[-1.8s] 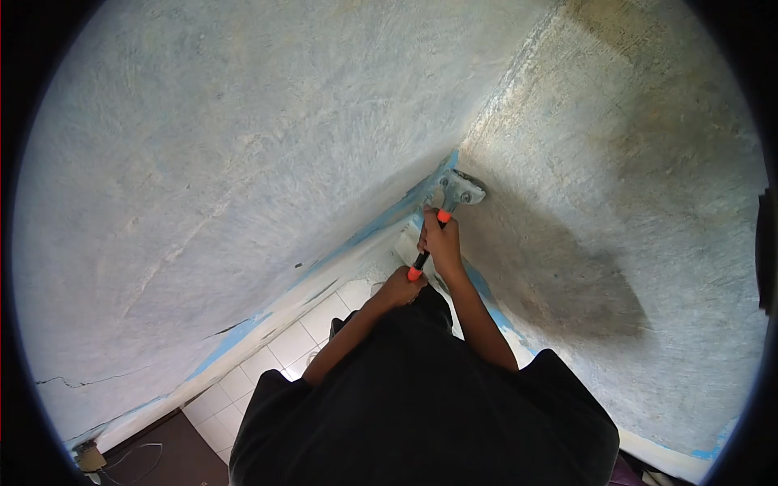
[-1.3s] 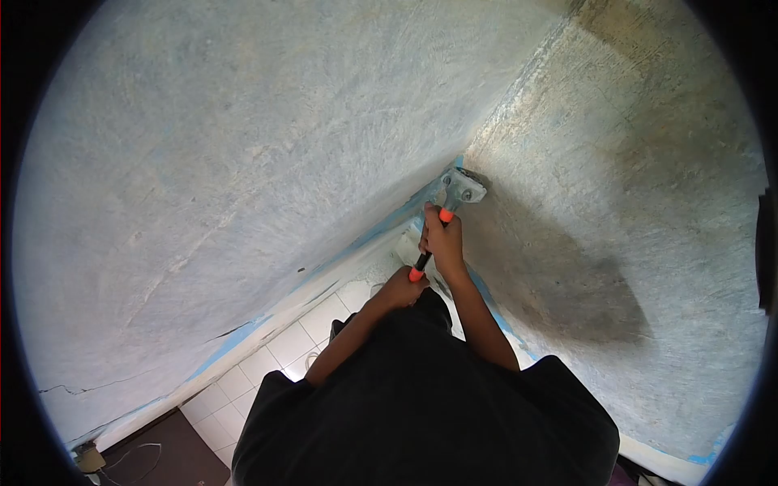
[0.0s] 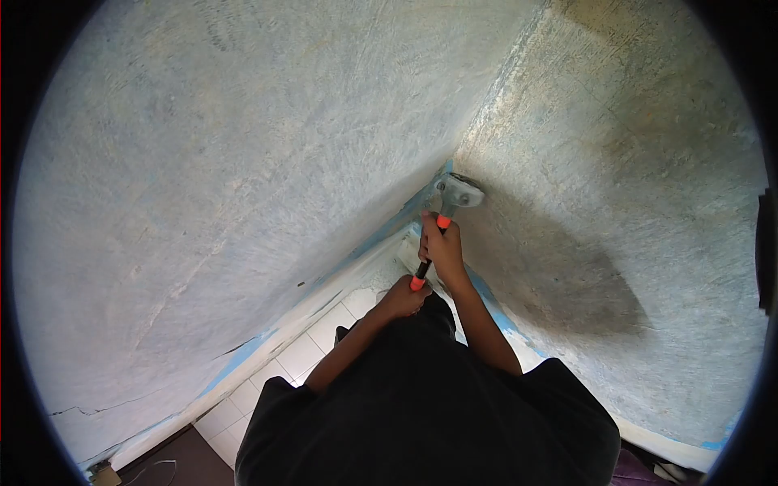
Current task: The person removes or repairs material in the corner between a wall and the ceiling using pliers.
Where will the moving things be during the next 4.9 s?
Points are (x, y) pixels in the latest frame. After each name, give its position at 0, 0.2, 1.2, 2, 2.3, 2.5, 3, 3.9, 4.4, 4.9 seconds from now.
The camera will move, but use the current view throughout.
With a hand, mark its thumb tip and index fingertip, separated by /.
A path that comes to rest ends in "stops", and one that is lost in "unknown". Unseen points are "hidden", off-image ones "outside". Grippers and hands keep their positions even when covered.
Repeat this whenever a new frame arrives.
metal scraper with orange and black handle: (441, 225) (444, 228) (452, 223) (453, 219) (454, 218) (454, 217) (455, 219) (455, 218) (452, 211) (451, 212)
left hand: (432, 292)/(424, 300) (435, 295)/(427, 304) (436, 282)/(449, 305) (436, 275)/(442, 301) (437, 276)/(441, 302) (435, 274)/(440, 300) (434, 278)/(440, 306) (433, 277)/(438, 303) (431, 273)/(440, 300) (430, 272)/(437, 297)
right hand: (424, 213)/(427, 235) (430, 216)/(430, 239) (458, 200)/(442, 227) (463, 195)/(446, 223) (462, 194)/(446, 223) (459, 194)/(444, 223) (461, 197)/(447, 226) (463, 197)/(447, 225) (462, 190)/(448, 220) (459, 190)/(445, 220)

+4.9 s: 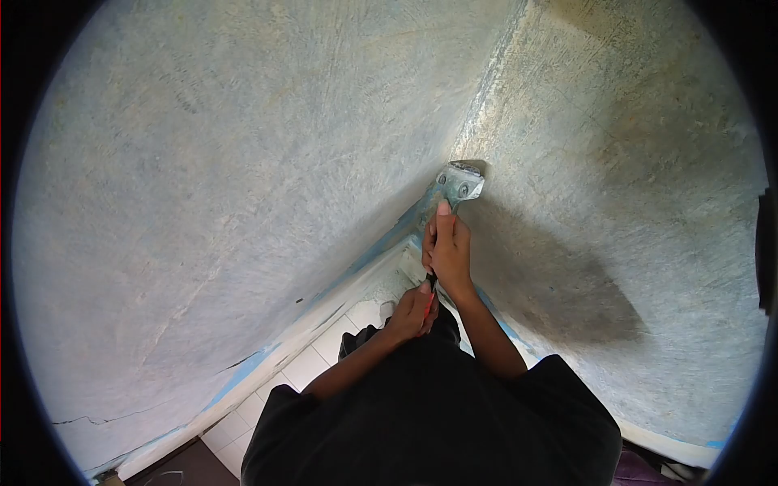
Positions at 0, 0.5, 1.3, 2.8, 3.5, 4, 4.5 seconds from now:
metal scraper with orange and black handle: (442, 225) (450, 224) (450, 226) (446, 236) (437, 247) (433, 253) (436, 244)
left hand: (425, 285)/(433, 309) (434, 286)/(441, 310) (438, 287)/(441, 306) (430, 290)/(431, 309) (418, 289)/(418, 314) (412, 287)/(411, 316) (420, 283)/(417, 313)
right hand: (449, 204)/(436, 234) (453, 204)/(443, 235) (456, 205)/(445, 235) (438, 220)/(433, 246) (423, 234)/(426, 252) (421, 238)/(421, 254) (445, 229)/(427, 246)

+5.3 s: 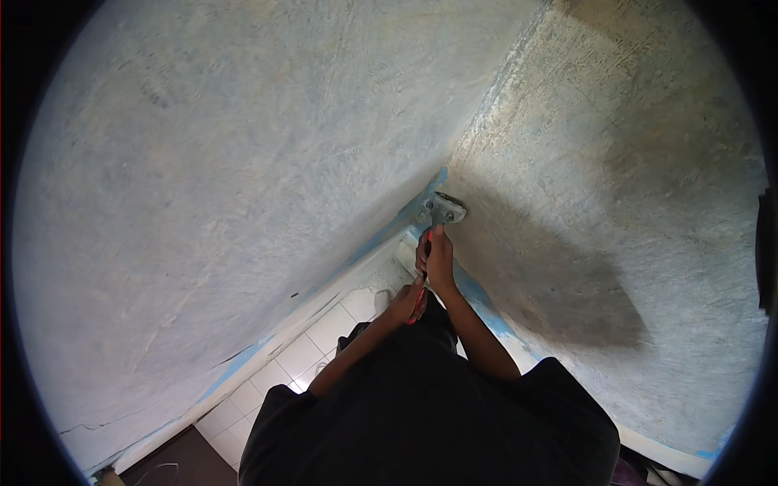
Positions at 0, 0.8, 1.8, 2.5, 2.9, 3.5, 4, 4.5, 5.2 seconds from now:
metal scraper with orange and black handle: (433, 242) (427, 243) (423, 248) (422, 249) (422, 252) (429, 251) (434, 259) (437, 247) (445, 268)
left hand: (419, 280)/(418, 308) (409, 276)/(405, 304) (402, 277)/(396, 308) (401, 281)/(393, 304) (401, 280)/(391, 309) (408, 279)/(399, 305) (410, 283)/(399, 305) (416, 276)/(409, 300) (418, 292)/(405, 314)
right hand: (442, 230)/(426, 248) (417, 235)/(417, 250) (411, 240)/(412, 255) (412, 239)/(413, 254) (410, 243)/(411, 254) (419, 242)/(419, 256) (419, 250)/(424, 262) (423, 236)/(427, 253) (432, 253)/(436, 272)

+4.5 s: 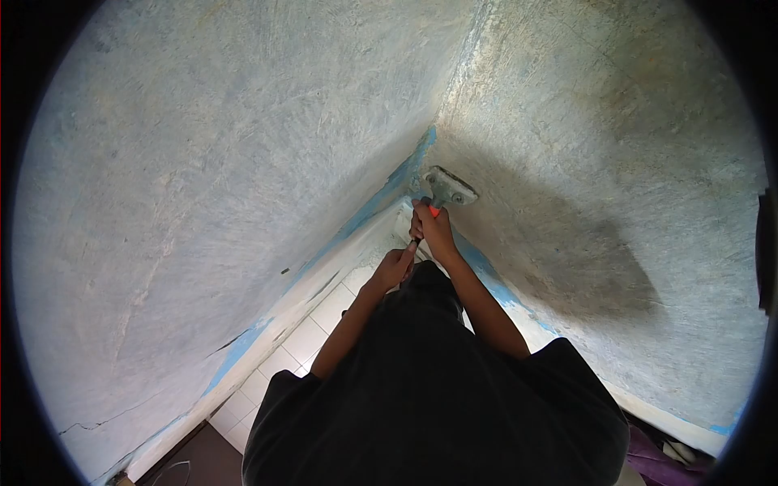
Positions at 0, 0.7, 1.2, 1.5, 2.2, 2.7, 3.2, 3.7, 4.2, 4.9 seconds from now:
metal scraper with orange and black handle: (433, 214) (443, 235) (432, 209) (427, 207) stops
left hand: (413, 246)/(408, 272) (417, 263)/(405, 286) (409, 255)/(410, 270) (408, 258)/(407, 272) (409, 255)/(409, 271) (409, 254)/(410, 271) (416, 258)/(416, 273) (433, 269)/(416, 282) stops
right hand: (416, 202)/(422, 220) (427, 219)/(433, 239) (418, 188)/(421, 213) (436, 187)/(418, 204) (433, 182)/(417, 200) (432, 180)/(419, 201) (434, 183)/(424, 205) stops

